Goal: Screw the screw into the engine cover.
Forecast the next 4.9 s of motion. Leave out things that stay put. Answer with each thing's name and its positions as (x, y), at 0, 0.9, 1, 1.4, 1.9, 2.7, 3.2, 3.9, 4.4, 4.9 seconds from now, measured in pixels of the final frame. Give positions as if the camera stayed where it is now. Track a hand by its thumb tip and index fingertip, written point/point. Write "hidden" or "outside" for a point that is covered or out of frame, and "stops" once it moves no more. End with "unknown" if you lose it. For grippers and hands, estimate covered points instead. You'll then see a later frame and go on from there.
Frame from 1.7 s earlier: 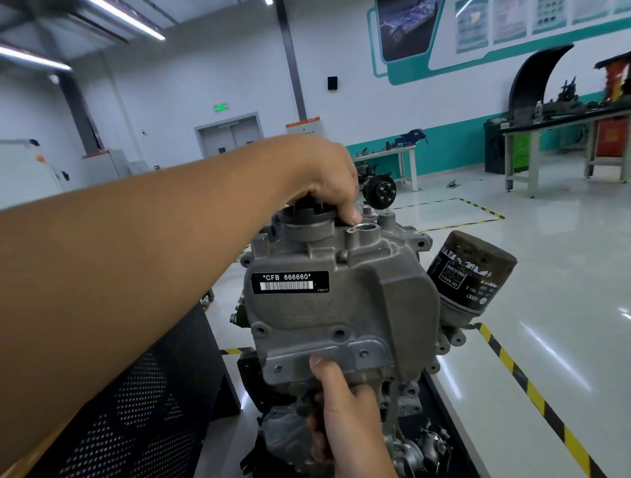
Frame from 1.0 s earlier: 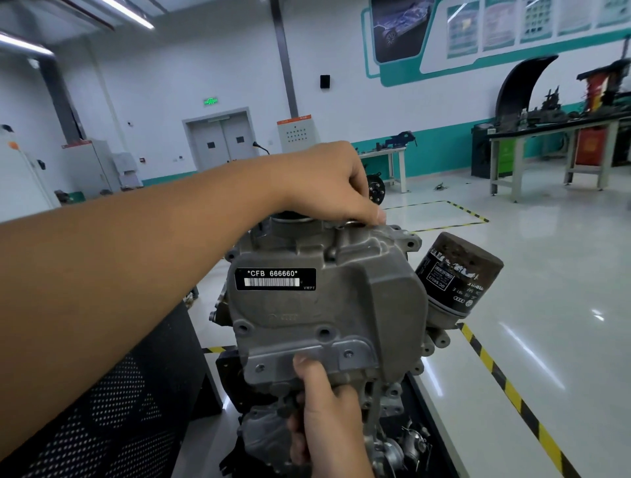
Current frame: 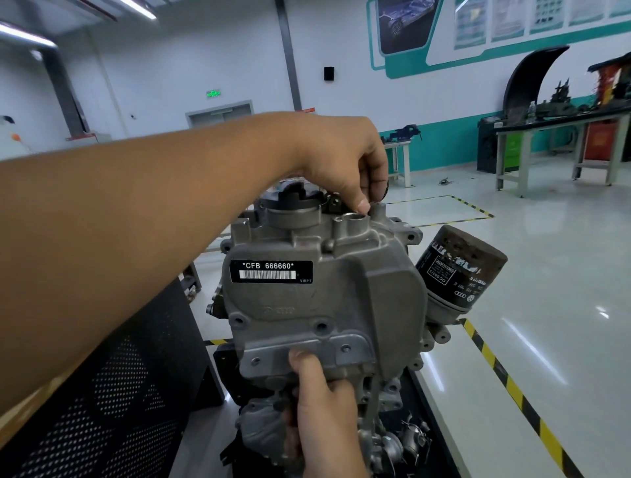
left hand: (361, 213)/(375, 200) (347, 193)/(358, 182) (345, 195)/(354, 186) (332, 204)/(343, 197) (328, 190)/(315, 195) (340, 196)/(322, 204) (328, 198)/(314, 196) (282, 398)/(206, 399) unknown
right hand: (291, 358)/(291, 375) (292, 355)/(292, 373) (292, 353)/(292, 372) (283, 350)/(289, 384) (286, 355)/(289, 378) (287, 339)/(284, 388) (333, 170)/(325, 164) (328, 194)/(320, 192) (327, 199)/(322, 191) (322, 194)/(338, 196)

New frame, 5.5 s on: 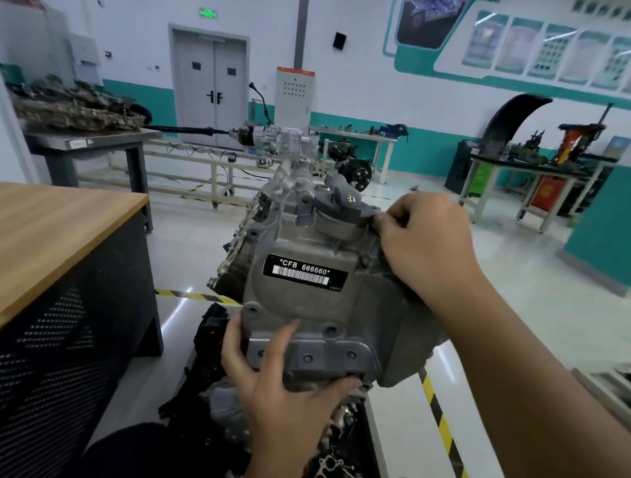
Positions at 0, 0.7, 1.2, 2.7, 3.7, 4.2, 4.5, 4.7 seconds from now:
left hand: (362, 382)/(305, 329) (370, 388)/(318, 339) (363, 384)/(312, 349) (289, 406)/(288, 430) (162, 400)/(169, 400) unknown
right hand: (376, 209)/(382, 229) (385, 206)/(388, 238) (372, 205)/(383, 224) (380, 210)/(390, 230) (380, 223)/(389, 244) (385, 209)/(390, 224) (377, 210)/(393, 219) (376, 208)/(391, 215)

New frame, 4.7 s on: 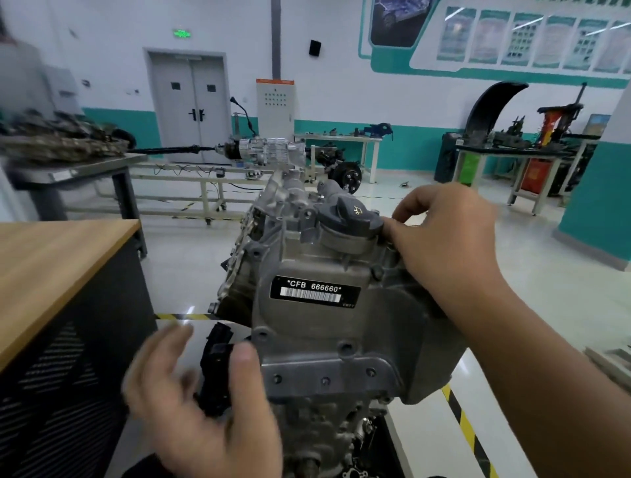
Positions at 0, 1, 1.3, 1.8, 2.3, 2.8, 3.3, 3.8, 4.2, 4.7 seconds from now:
left hand: (207, 296)/(161, 265) (302, 201)/(310, 203) (305, 203)/(311, 201) stops
right hand: (376, 214)/(392, 221) (391, 226)/(398, 236) (390, 223)/(409, 225) (395, 223)/(406, 226) (391, 220)/(404, 228) (388, 220)/(392, 229) (385, 215)/(395, 228) (376, 212)/(372, 233) (379, 210)/(371, 210) (380, 220)/(376, 220)

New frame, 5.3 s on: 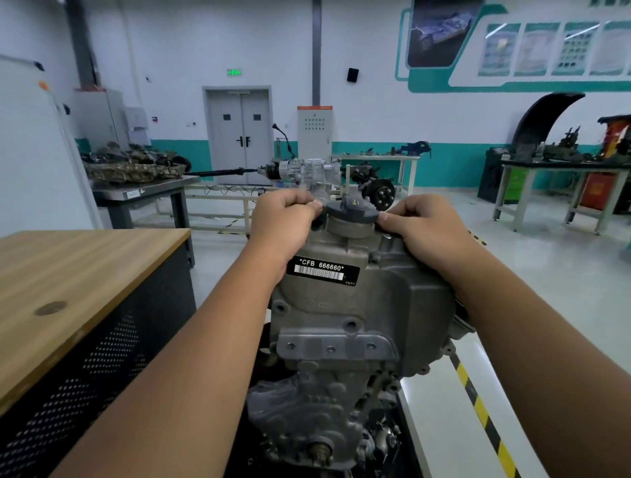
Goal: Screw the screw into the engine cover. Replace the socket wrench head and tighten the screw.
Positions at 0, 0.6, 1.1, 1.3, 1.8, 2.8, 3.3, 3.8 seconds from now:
red-handled ratchet wrench with black extension driver: hidden hidden hidden outside outside outside (307, 413) outside
left hand: (318, 204)/(323, 201) (321, 201)/(323, 199) outside outside outside outside (249, 275)/(264, 286) (227, 429)/(226, 466)
right hand: (376, 212)/(381, 227) (452, 251)/(450, 237) (47, 420)/(47, 424) outside outside outside outside outside

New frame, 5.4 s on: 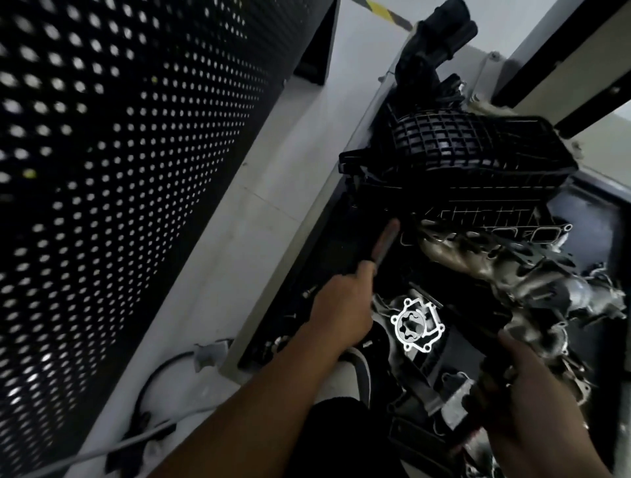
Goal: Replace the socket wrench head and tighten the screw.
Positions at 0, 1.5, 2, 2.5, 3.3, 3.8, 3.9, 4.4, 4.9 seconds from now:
red-handled ratchet wrench with black extension driver: (479, 338) hidden hidden hidden (494, 446) (503, 442) (516, 457) hidden hidden

